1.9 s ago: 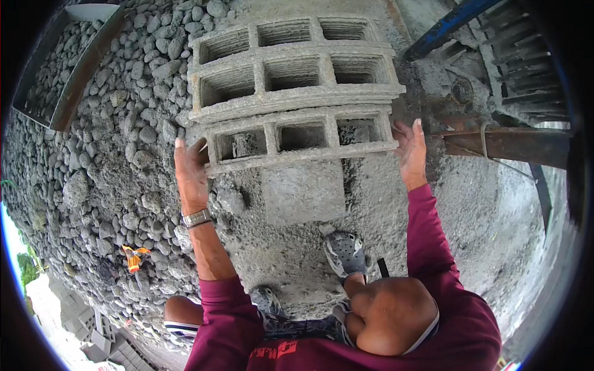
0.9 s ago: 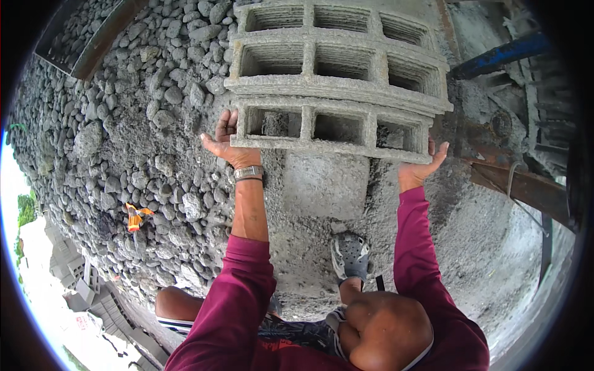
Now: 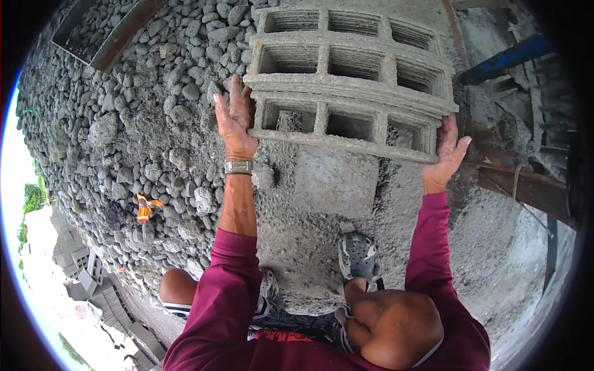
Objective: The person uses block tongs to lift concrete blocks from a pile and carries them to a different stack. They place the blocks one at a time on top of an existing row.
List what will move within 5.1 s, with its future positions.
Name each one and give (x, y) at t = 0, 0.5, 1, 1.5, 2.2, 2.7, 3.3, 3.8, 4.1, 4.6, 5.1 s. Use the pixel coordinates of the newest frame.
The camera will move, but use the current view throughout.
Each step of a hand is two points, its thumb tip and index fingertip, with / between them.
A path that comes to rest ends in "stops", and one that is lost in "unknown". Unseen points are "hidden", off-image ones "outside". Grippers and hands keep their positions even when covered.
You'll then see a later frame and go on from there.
left hand: (212, 96)/(239, 78) (219, 99)/(247, 85) (208, 128)/(237, 104) (213, 142)/(236, 118) (216, 122)/(242, 100) (217, 139)/(237, 122) (189, 212)/(199, 202) (170, 332)/(180, 331) outside outside outside
right hand: (472, 141)/(448, 111) (472, 133)/(443, 112) (472, 147)/(445, 121) (463, 158)/(441, 138) (466, 148)/(442, 127) (468, 139)/(446, 116) (439, 288)/(439, 280) outside outside outside outside

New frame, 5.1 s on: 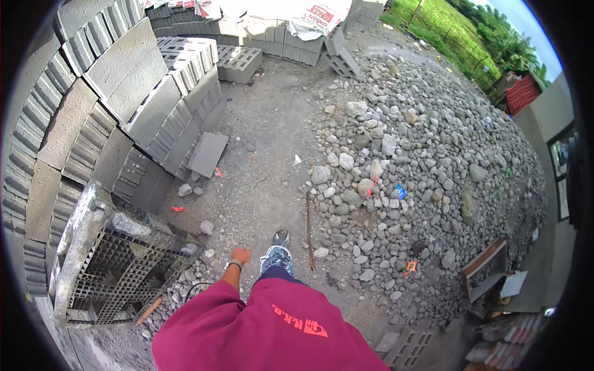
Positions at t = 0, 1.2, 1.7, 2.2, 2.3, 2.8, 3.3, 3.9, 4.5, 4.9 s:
left hand: (252, 250)/(248, 254) (244, 158)/(245, 162) (211, 72)/(209, 75) (196, 48)/(188, 52) (195, 50)/(186, 54) (196, 49)/(187, 53) (201, 51)/(192, 57) (169, 45)/(166, 49) (158, 47)/(148, 53) (150, 51)/(151, 55)
right hand: (349, 325)/(349, 327) (324, 86)/(325, 91) (325, 99)/(325, 103) (310, 58)/(311, 59) (301, 53)/(303, 55) (223, 32)/(226, 35) (210, 32)/(211, 34) (208, 27)/(211, 28) (200, 29)/(202, 30) (191, 16)/(193, 18)

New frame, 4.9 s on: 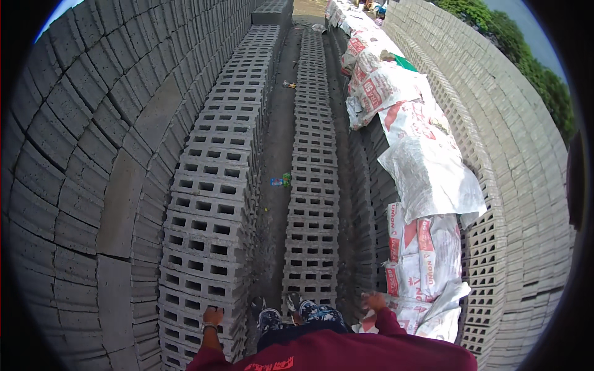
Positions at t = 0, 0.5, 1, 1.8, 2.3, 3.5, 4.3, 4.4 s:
left hand: (222, 307)/(218, 311) (239, 288)/(234, 289) (240, 176)/(225, 184) (242, 140)/(240, 148) (266, 100)/(265, 105) (294, 52)/(294, 55) (295, 39)/(297, 40) (294, 41)/(296, 43)
right hand: (362, 296)/(362, 297) (350, 225)/(351, 230) (380, 188)/(381, 195) (356, 86)/(356, 90) (347, 68)/(348, 72) (327, 25)/(328, 27) (327, 22)/(328, 24) (323, 22)/(324, 24)

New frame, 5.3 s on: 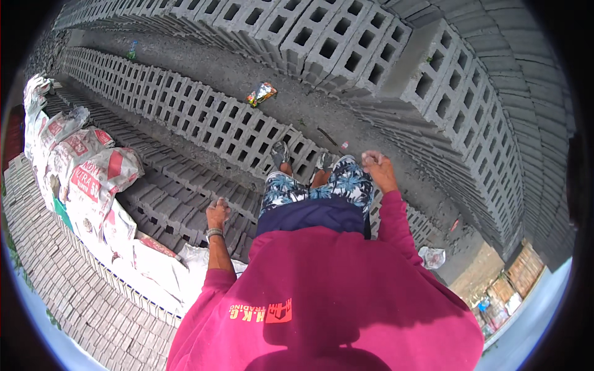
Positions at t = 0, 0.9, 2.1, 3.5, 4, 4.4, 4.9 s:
thin ladder-shaped metal frame: (267, 151) (267, 151) (265, 164) (277, 161) (273, 164) (275, 121) (437, 74)
left hand: (222, 198)/(225, 201) (318, 238)/(319, 238) (261, 187)/(261, 187) (262, 176)/(263, 175) (258, 176)/(259, 175) (245, 169)/(245, 167) (245, 151)/(247, 150)
right hand: (365, 158)/(364, 156) (331, 131)/(332, 132) (291, 145)/(288, 145) (313, 152)/(309, 149) (310, 159)/(311, 154) (314, 122)/(324, 127) (473, 103)/(474, 115)

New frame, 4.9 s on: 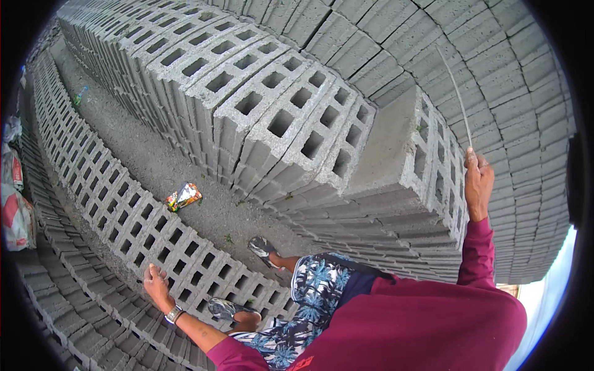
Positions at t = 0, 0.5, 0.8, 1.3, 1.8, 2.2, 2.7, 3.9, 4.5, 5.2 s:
thin ladder-shaped metal frame: (459, 97) (446, 144) (447, 140) (444, 169) hidden hidden hidden hidden hidden hidden
left hand: (149, 267)/(153, 266) (150, 262)/(151, 261) (145, 272)/(146, 270) (232, 344)/(236, 345) (295, 320)/(300, 317) (301, 322)/(304, 317) (290, 327)/(290, 325) (295, 341)/(298, 337) (341, 336)/(341, 332) (355, 327)/(351, 325)
right hand: (469, 149)/(467, 167) (453, 190)/(455, 197) (459, 193)/(460, 199) (457, 158)/(458, 154) (410, 93)/(403, 85) (361, 92)/(365, 86) (384, 115)/(384, 112) (372, 133)/(369, 123) (267, 202)/(270, 178) (342, 92)/(347, 84)

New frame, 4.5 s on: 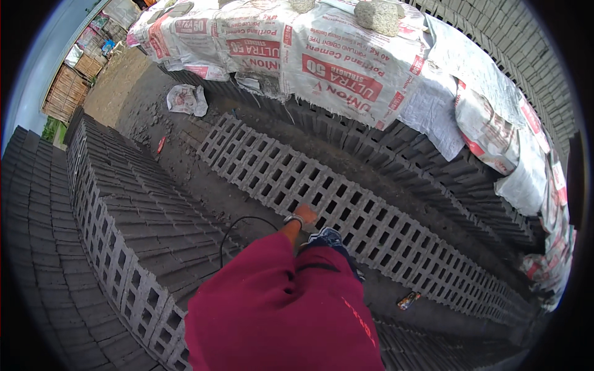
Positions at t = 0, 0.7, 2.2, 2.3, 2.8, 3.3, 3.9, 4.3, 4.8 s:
left hand: (310, 215)/(303, 214) (282, 211)/(283, 212) (378, 220)/(373, 218) (389, 232)/(385, 229) (394, 281)/(392, 277) (387, 252)/(385, 249) (321, 183)/(319, 182) (317, 206)/(313, 203) (326, 197)/(323, 195)
right hand: (422, 360)/(415, 366) outside outside outside outside outside outside outside outside

